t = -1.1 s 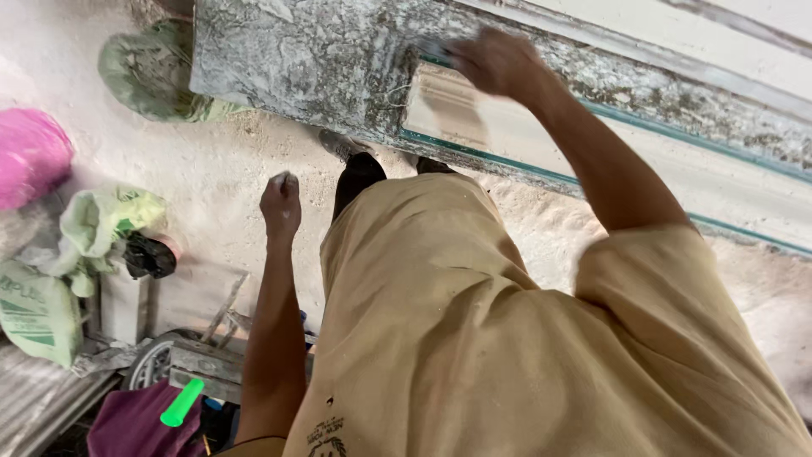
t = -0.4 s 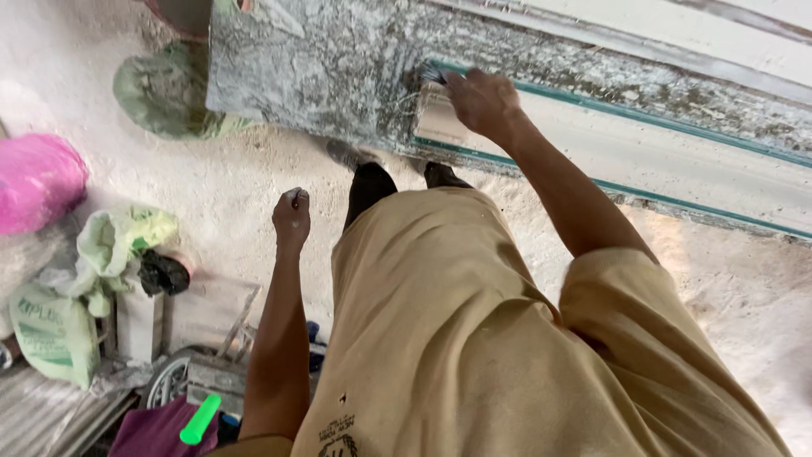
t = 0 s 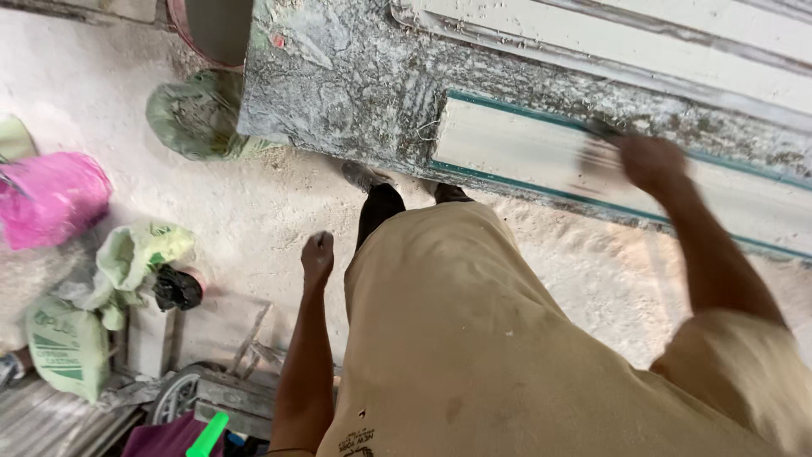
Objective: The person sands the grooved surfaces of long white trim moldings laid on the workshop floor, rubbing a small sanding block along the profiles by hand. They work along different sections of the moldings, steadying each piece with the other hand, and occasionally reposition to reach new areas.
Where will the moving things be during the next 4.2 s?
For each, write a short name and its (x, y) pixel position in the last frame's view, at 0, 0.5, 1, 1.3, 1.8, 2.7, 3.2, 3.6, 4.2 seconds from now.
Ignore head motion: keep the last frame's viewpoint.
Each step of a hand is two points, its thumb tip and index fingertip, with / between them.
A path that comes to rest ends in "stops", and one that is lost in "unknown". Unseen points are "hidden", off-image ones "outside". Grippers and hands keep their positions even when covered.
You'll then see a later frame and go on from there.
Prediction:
narrow metal putty knife: (605, 132) (396, 183) (549, 210) (439, 182) (439, 187) (476, 191) (450, 188) (242, 121) (355, 139)
left hand: (330, 225)/(328, 227) (323, 203)/(318, 197) (319, 240)/(314, 238) (337, 219)/(330, 214) (328, 235)/(323, 232) (322, 233)/(317, 230) (287, 231)/(284, 228) (265, 235)/(261, 230) (265, 252)/(272, 258)
right hand: (615, 141)/(620, 144) (419, 207)/(408, 184) (557, 226)/(549, 205) (458, 201)/(452, 179) (467, 203)/(466, 187) (481, 211)/(467, 193) (455, 209)/(445, 184) (253, 123)/(231, 103) (359, 170)/(370, 149)

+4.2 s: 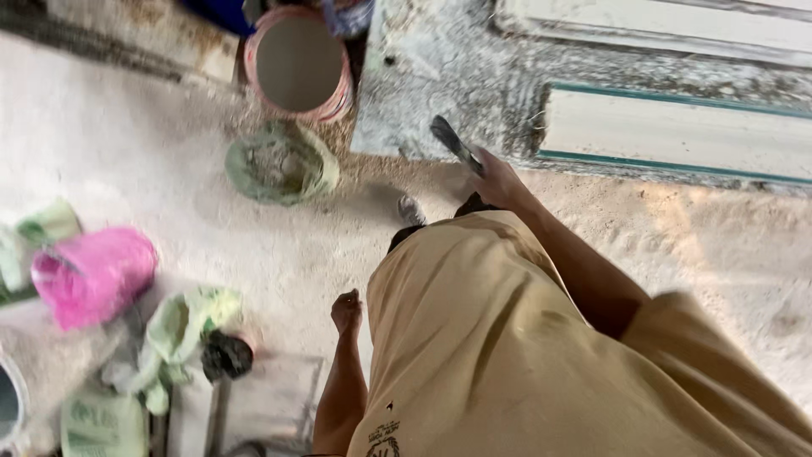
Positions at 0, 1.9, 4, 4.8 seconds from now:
wide rectangular metal scraper: hidden hidden (399, 69) (519, 156)
left hand: (355, 279)/(358, 288) (476, 136)/(459, 129) (376, 98)/(349, 84) (409, 108)/(392, 73)

